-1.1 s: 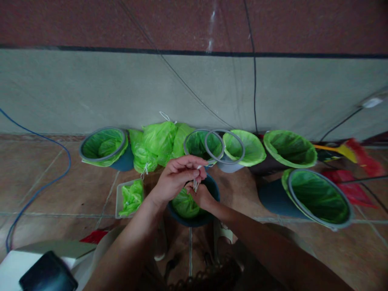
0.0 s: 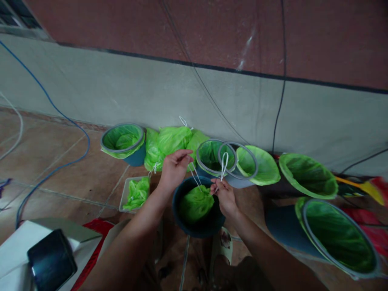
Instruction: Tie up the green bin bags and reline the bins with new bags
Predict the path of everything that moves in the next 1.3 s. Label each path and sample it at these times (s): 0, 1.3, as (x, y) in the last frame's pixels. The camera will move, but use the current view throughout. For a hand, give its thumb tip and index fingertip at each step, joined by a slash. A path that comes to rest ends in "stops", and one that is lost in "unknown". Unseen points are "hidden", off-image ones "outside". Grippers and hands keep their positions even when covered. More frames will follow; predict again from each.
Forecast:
left hand: (192, 157)/(194, 154) (212, 185)/(212, 190)
right hand: (216, 178)/(211, 181) (220, 176)/(220, 178)

